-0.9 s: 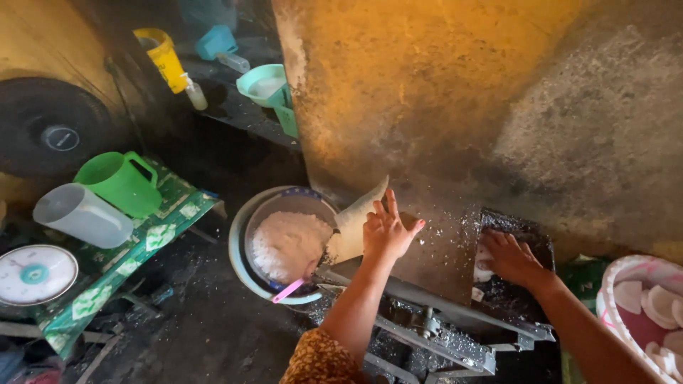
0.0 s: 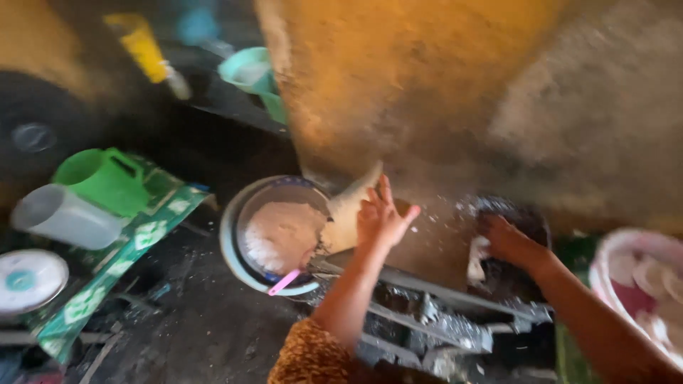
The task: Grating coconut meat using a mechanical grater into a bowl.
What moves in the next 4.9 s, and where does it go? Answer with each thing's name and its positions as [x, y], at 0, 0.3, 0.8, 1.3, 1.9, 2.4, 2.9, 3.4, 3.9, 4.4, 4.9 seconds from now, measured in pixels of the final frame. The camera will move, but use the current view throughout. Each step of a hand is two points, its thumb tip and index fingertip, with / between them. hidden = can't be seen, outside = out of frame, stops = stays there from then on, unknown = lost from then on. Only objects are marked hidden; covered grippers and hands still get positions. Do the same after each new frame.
white coconut chunk: [479, 253] [479, 251] [473, 242] [467, 243] [465, 239] hidden hidden hidden hidden hidden hidden
right hand: [480, 250]/[481, 233] [479, 272]/[489, 249] [461, 265]/[479, 246] [462, 267]/[472, 255] [455, 267]/[462, 251] [460, 263]/[467, 262] [457, 270]/[463, 271] [477, 281]/[473, 270] [453, 272]/[458, 266] [476, 247]/[485, 247] [624, 288]/[617, 274]

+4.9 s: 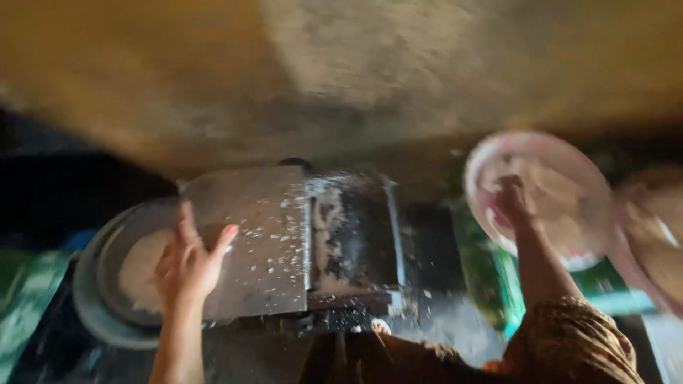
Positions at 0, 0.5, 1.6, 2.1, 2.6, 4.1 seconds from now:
white coconut wedge: [492, 175] hidden [337, 219] [346, 221] [340, 196] [339, 216]
right hand: [501, 195]/[495, 182] [491, 208]/[486, 165] [346, 238]/[352, 243] [343, 229]/[350, 228] [340, 202]/[346, 195] [344, 221]/[348, 222]

